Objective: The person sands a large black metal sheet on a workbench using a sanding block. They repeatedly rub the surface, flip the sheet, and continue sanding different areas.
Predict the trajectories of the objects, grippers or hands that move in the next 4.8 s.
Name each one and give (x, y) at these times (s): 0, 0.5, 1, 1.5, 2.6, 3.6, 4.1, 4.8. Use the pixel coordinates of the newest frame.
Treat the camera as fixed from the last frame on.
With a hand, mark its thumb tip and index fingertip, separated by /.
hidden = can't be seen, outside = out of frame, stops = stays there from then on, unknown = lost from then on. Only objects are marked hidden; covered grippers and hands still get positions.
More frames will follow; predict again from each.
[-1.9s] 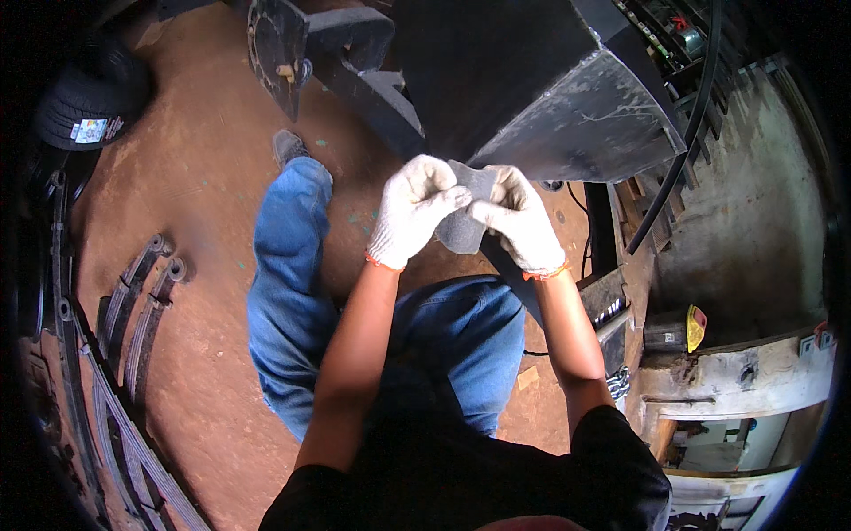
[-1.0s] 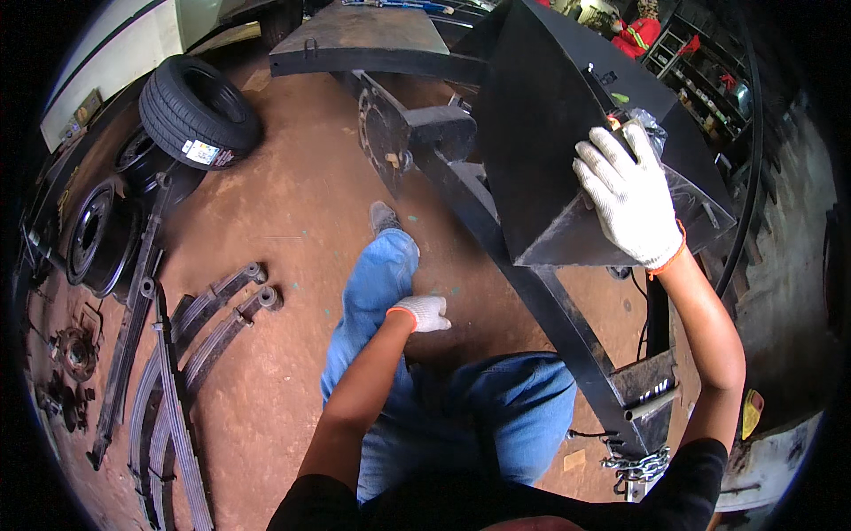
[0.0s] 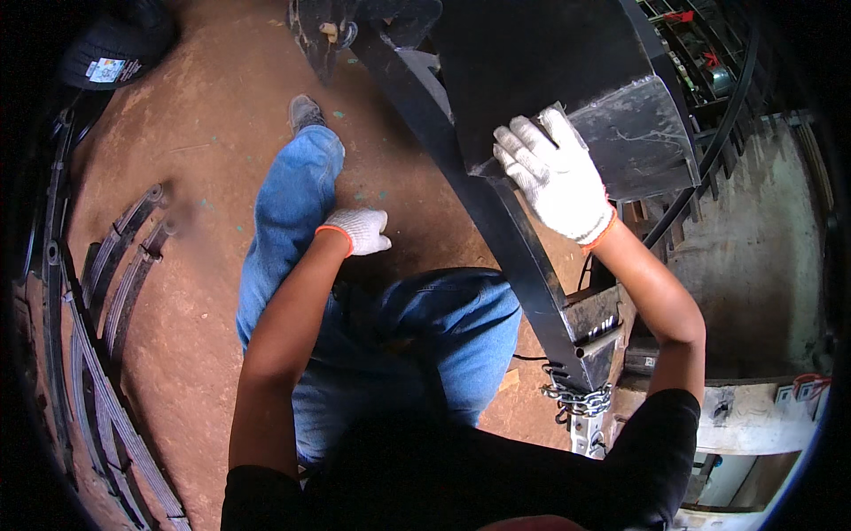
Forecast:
gray sandpaper piece: (535, 138) (528, 134) (537, 122) (523, 135) (480, 176) (490, 171) (492, 122) (484, 157)
left hand: (384, 244)/(372, 230) (380, 248)/(367, 235) (379, 248)/(368, 236) (379, 250)/(368, 238) (380, 253)/(367, 241) (375, 265)/(366, 254) (362, 263)/(351, 253) (365, 265)/(353, 254)
right hand: (532, 158)/(518, 131) (531, 151)/(514, 120) (533, 143)/(517, 118) (527, 151)/(505, 124) (487, 184)/(465, 168) (510, 169)/(492, 141) (502, 144)/(483, 121) (491, 165)/(475, 139)

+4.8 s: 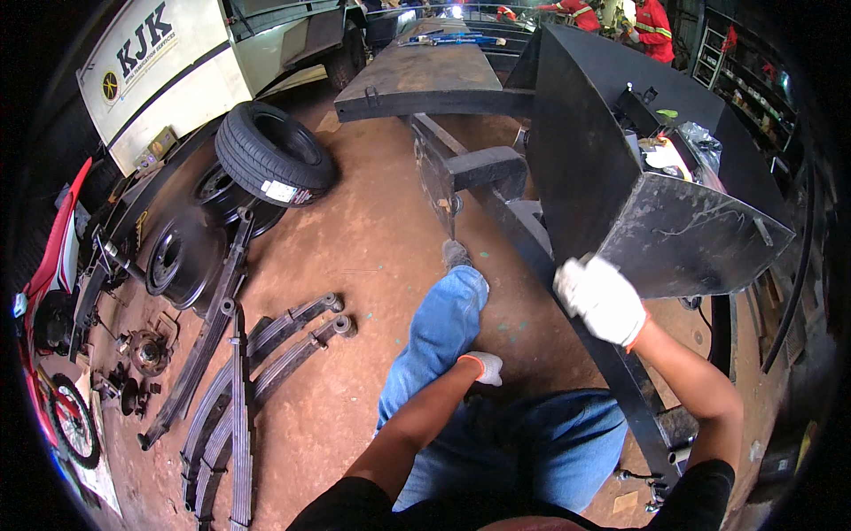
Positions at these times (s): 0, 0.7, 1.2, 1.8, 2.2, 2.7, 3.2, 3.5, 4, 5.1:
gray sandpaper piece: (572, 287) (569, 257) (573, 243) (593, 214) (563, 286) (564, 303) (562, 294) (614, 191) (599, 216) (605, 216)
right hand: (578, 292)/(564, 273) (579, 277)/(563, 256) (581, 265)/(565, 244) (596, 241)/(578, 214) (564, 292)/(546, 296) (570, 295)/(557, 281) (567, 305)/(552, 289) (617, 217)/(589, 189) (596, 249)/(576, 220) (600, 252)/(580, 219)

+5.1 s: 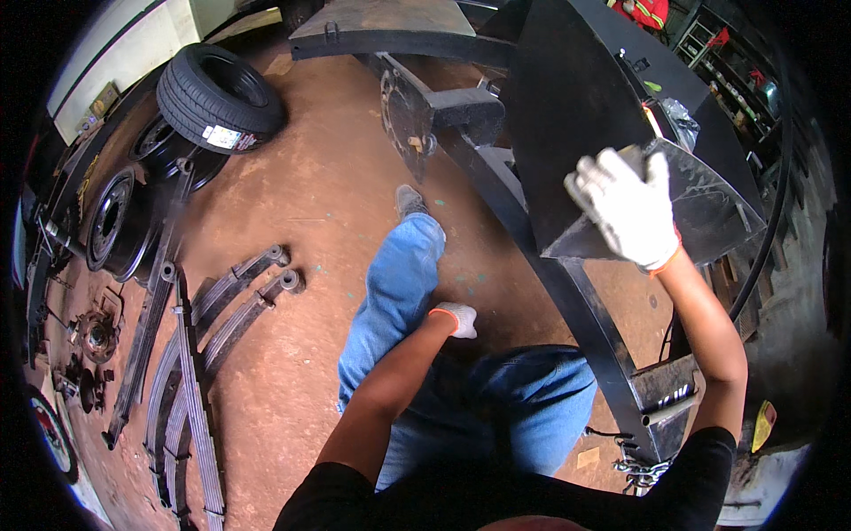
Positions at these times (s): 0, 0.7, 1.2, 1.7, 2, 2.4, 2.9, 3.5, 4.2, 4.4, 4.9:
gray sandpaper piece: (605, 177) (609, 175) (614, 163) (605, 169) (546, 253) (568, 217) (587, 190) (580, 206) (526, 276) (524, 287) (497, 297)
left hand: (471, 335)/(464, 325) (463, 340)/(457, 330) (458, 340)/(450, 331) (458, 339)/(450, 329) (465, 339)/(455, 330) (462, 338)/(451, 329) (463, 338)/(452, 327) (462, 337)/(451, 328) (523, 305)/(529, 289) (515, 299)/(515, 295) (489, 300)/(502, 273)
right hand: (595, 212)/(578, 175) (606, 205)/(588, 167) (612, 191)/(591, 155) (591, 207)/(574, 173) (563, 239)/(554, 223) (557, 246)/(553, 214) (588, 207)/(572, 187) (571, 234)/(561, 206) (535, 276)/(528, 264) (526, 282)/(516, 272) (703, 144)/(709, 135)

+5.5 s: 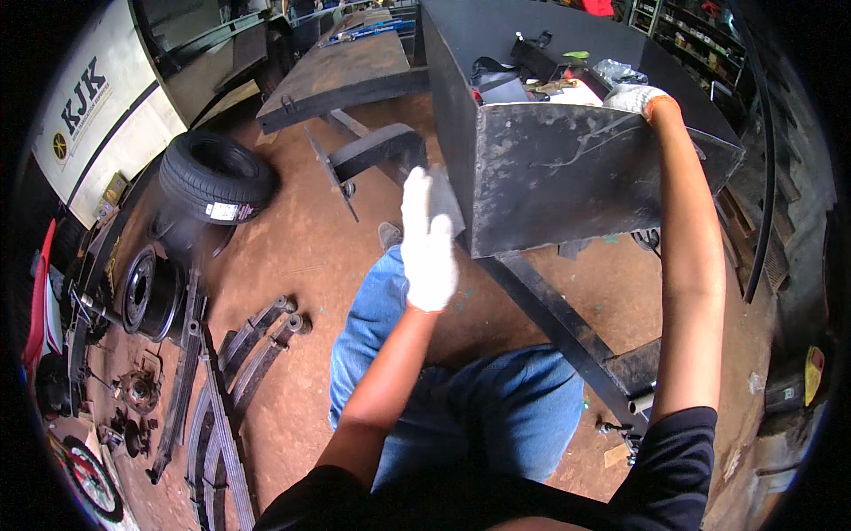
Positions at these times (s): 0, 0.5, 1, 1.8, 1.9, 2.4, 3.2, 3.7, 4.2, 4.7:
gray sandpaper piece: (445, 206) (484, 122) (471, 161) (455, 210) (475, 230) (469, 216) (456, 117) (464, 146) (461, 227) (467, 216)
left hand: (444, 219)/(426, 176) (491, 127)/(455, 83) (492, 118)/(456, 71) (461, 210)/(435, 177) (481, 228)/(458, 198) (480, 212)/(448, 180) (463, 137)/(429, 110) (475, 157)/(437, 126) (476, 228)/(443, 201) (474, 209)/(450, 177)
right hand: (601, 114)/(603, 105) (598, 101)/(607, 96) (588, 96)/(595, 85) (581, 105)/(583, 105) (608, 103)/(610, 99) (599, 91)/(620, 88) (589, 82)/(604, 78) (594, 89)/(610, 82) (586, 85)/(602, 79) (594, 87)/(613, 85)

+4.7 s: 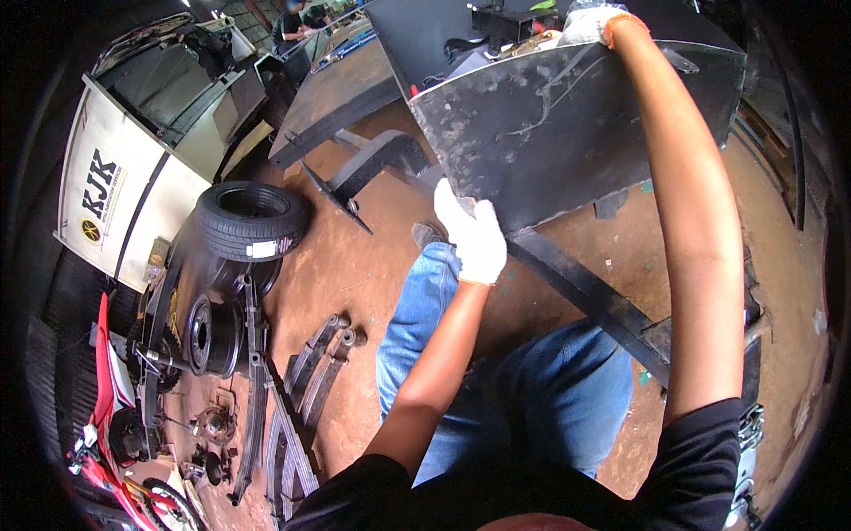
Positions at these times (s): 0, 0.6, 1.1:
gray sandpaper piece: (465, 207) (474, 216) (484, 230)
left hand: (470, 198)/(438, 174) (488, 216)/(454, 194) (495, 226)/(464, 204)

